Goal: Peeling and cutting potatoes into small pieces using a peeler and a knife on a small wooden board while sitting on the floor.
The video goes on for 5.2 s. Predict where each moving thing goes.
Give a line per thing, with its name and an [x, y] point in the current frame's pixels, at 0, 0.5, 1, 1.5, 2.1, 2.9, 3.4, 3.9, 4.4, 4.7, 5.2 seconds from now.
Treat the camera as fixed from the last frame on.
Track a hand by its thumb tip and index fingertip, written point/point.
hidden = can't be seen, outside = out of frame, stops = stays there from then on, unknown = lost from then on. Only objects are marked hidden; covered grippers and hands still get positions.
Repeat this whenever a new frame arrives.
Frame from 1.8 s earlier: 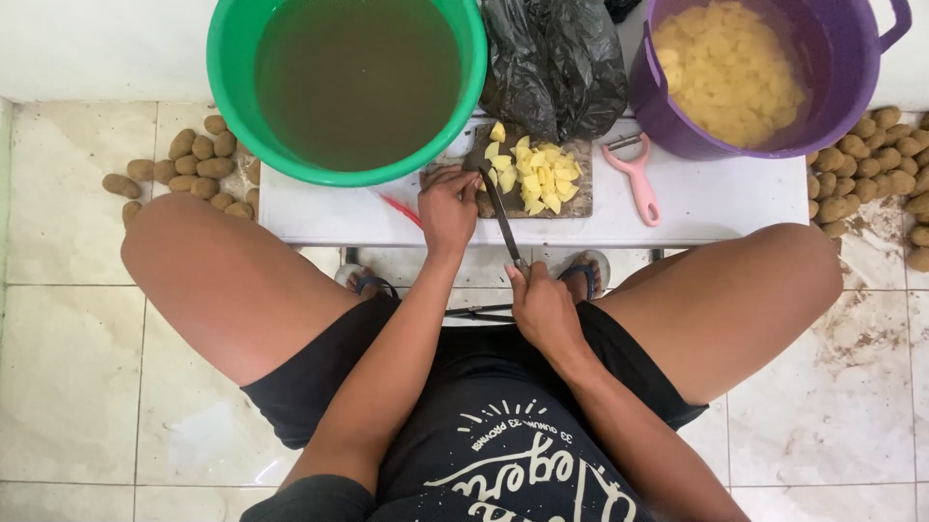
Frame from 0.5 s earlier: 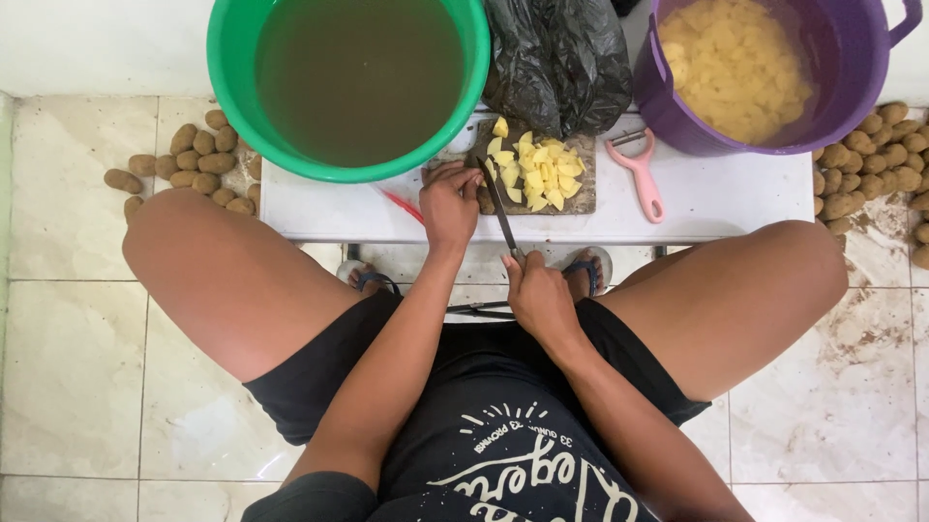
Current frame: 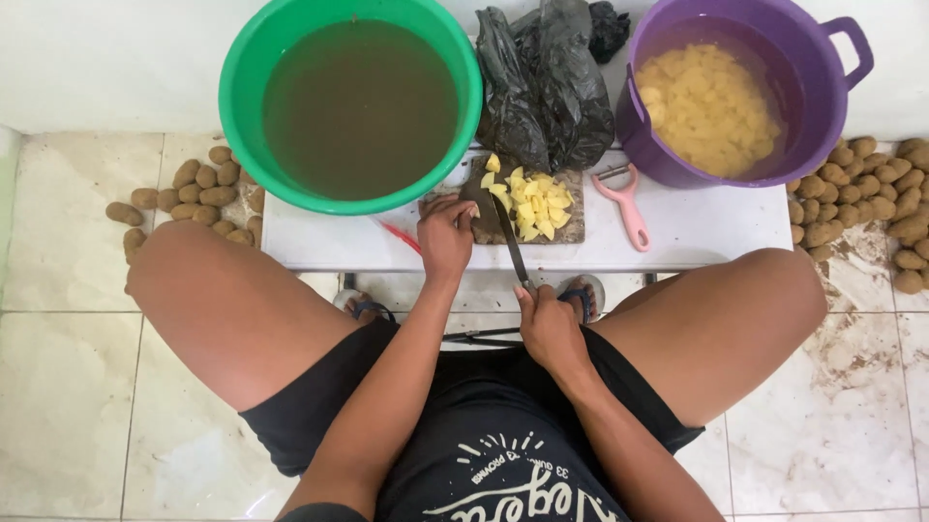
dark-bladed kitchen knife: [514, 249] [501, 248] [514, 247] [502, 246] [503, 248] [498, 244] [504, 244] [496, 239] [507, 248] [503, 247] [500, 244]
right hand: [523, 286]/[533, 304] [509, 287]/[524, 307] [520, 283]/[532, 304] [514, 283]/[525, 305] [511, 286]/[526, 305] [504, 284]/[520, 301] [512, 283]/[527, 302] [503, 278]/[519, 293] [515, 286]/[527, 306] stops

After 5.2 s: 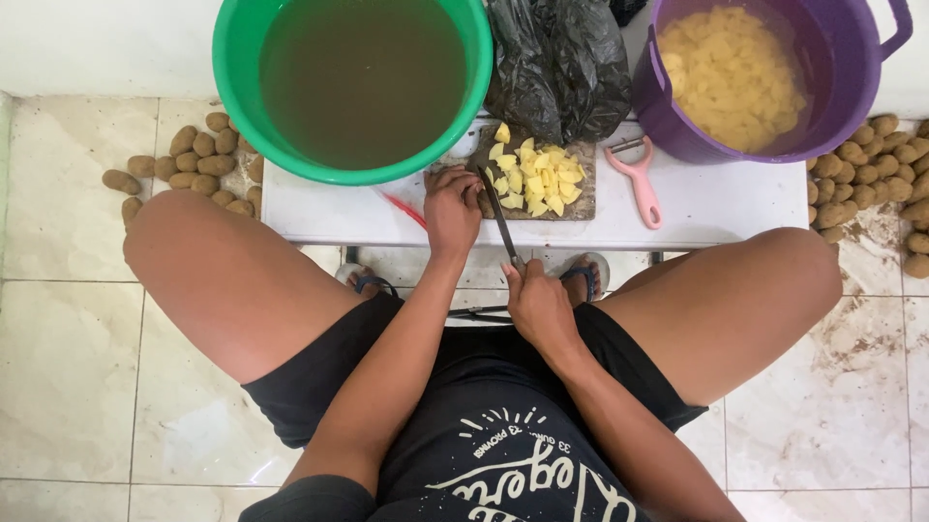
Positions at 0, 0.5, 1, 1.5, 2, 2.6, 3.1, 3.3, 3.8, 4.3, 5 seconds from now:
dark-bladed kitchen knife: [502, 223] [506, 232] [532, 233] [552, 241] [496, 232] [519, 231] [527, 241] [514, 237] [518, 241] [523, 244] [525, 234]
peeled potato chunk: [502, 132] [502, 132] [502, 132] [502, 132] [502, 132] [504, 145] [492, 141] [495, 132] [502, 132] [499, 136] [481, 175]
left hand: [481, 186]/[481, 186] [482, 182]/[482, 182] [499, 181]/[490, 172] [523, 191]/[495, 156] [460, 170]/[467, 147] [502, 146]/[509, 131] [484, 151]/[491, 134] [483, 153]/[486, 131] [500, 145]/[491, 122] [502, 143]/[494, 122] [474, 176]/[480, 161]
right hand: [510, 266]/[524, 284] [515, 270]/[531, 290] [540, 275]/[553, 269] [572, 296]/[590, 272] [508, 277]/[521, 262] [521, 269]/[536, 258] [535, 284]/[546, 272] [524, 288]/[538, 276] [528, 291]/[540, 278] [537, 289]/[551, 276] [536, 280]/[547, 268]

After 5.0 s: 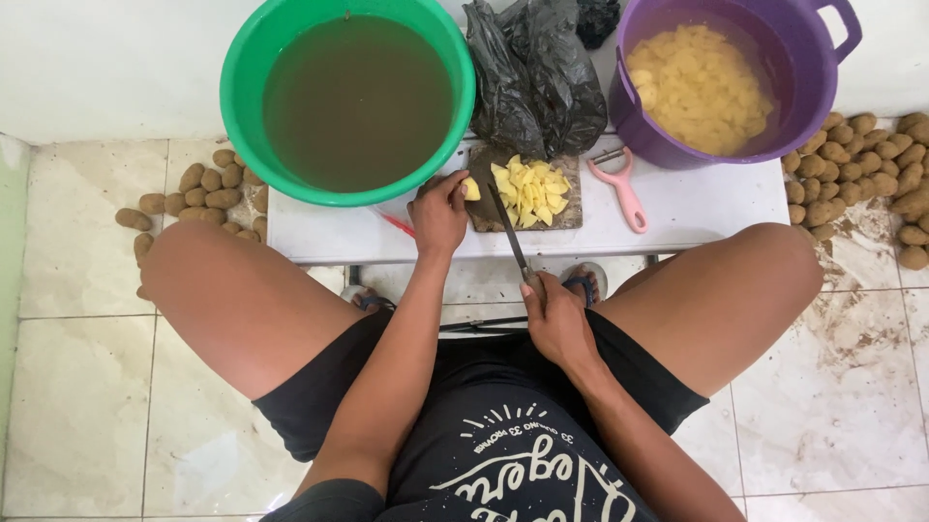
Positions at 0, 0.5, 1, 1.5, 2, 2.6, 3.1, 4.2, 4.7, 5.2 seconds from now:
dark-bladed kitchen knife: [514, 241] [512, 237] [508, 237] [501, 225] [502, 223] [500, 226] [497, 218] [502, 237] stops
left hand: [464, 191]/[469, 175] [479, 201]/[485, 189] [473, 198]/[478, 188] [474, 181]/[475, 181] [479, 193]/[481, 189] [483, 195]/[483, 189] [483, 190]/[485, 188] [475, 193]/[479, 188] [482, 195]/[483, 191] [483, 194]/[484, 190]
right hand: [527, 284]/[538, 273] [525, 284]/[538, 273] [520, 281]/[533, 270] [511, 260]/[520, 255] [509, 263]/[518, 256] [505, 269]/[517, 261] [502, 255]/[514, 251] [506, 282]/[520, 276] [514, 276]/[525, 268] [507, 274]/[519, 267]

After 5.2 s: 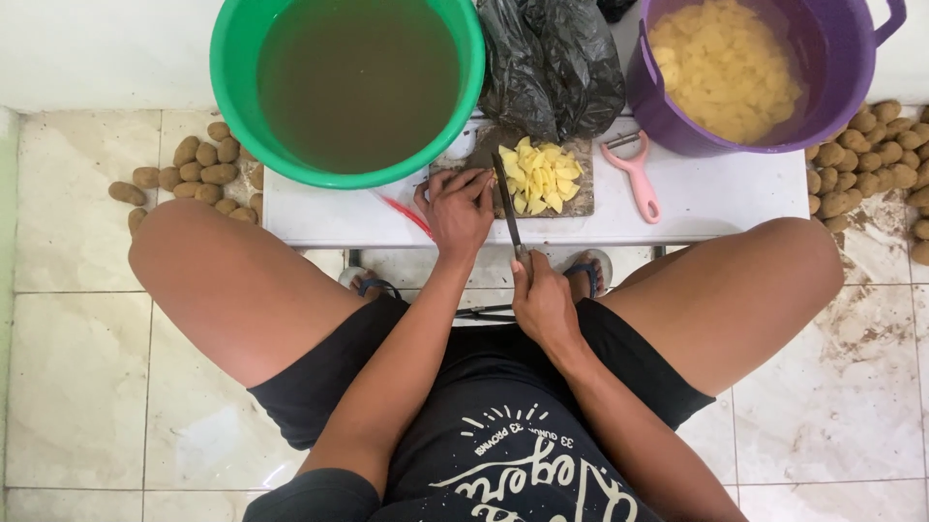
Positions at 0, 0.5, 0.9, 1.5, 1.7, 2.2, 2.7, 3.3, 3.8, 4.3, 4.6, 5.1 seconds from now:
dark-bladed kitchen knife: [511, 216] [510, 217] [514, 218] [512, 221] [508, 214] [513, 232] [506, 218] [515, 233] [512, 230] [508, 220] [514, 239] [516, 232]
right hand: [516, 263]/[527, 255] [518, 270]/[531, 263] [524, 270]/[536, 260] [517, 271]/[531, 260] [514, 266]/[529, 256] [521, 279]/[534, 270] [508, 268]/[526, 258] [522, 285]/[534, 277] [518, 276]/[532, 267] [509, 267]/[527, 259] [516, 282]/[532, 275] [522, 279]/[535, 270]

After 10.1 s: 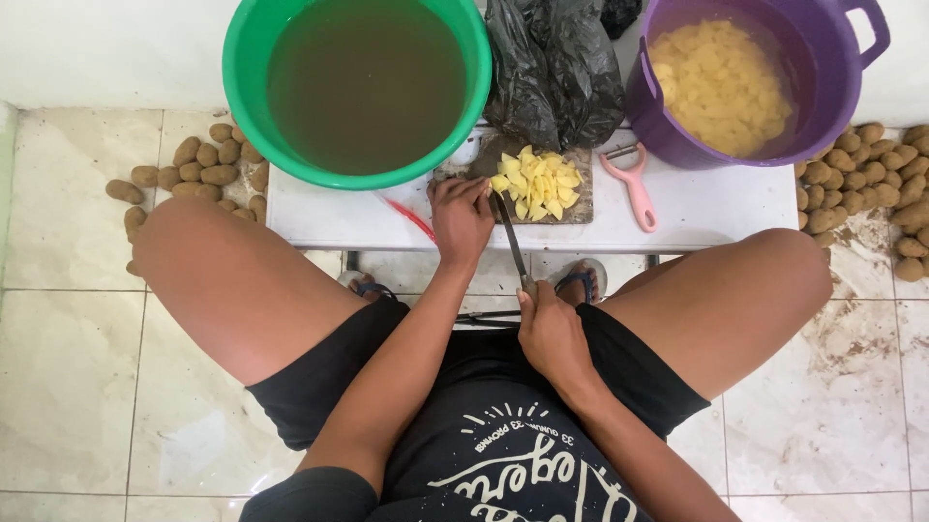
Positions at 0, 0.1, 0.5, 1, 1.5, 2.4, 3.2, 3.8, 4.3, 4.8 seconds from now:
dark-bladed kitchen knife: [515, 248] [516, 244] [510, 237] [503, 225] [512, 248] [510, 236] [509, 236] [508, 235] [504, 227] [514, 247]
right hand: [522, 292]/[537, 286] [523, 290]/[539, 283] [517, 282]/[532, 274] [507, 271]/[523, 264] [518, 294]/[533, 286] [516, 281]/[531, 272] [516, 281]/[529, 273] [515, 282]/[530, 272] [508, 271]/[524, 264] [520, 293]/[536, 284]

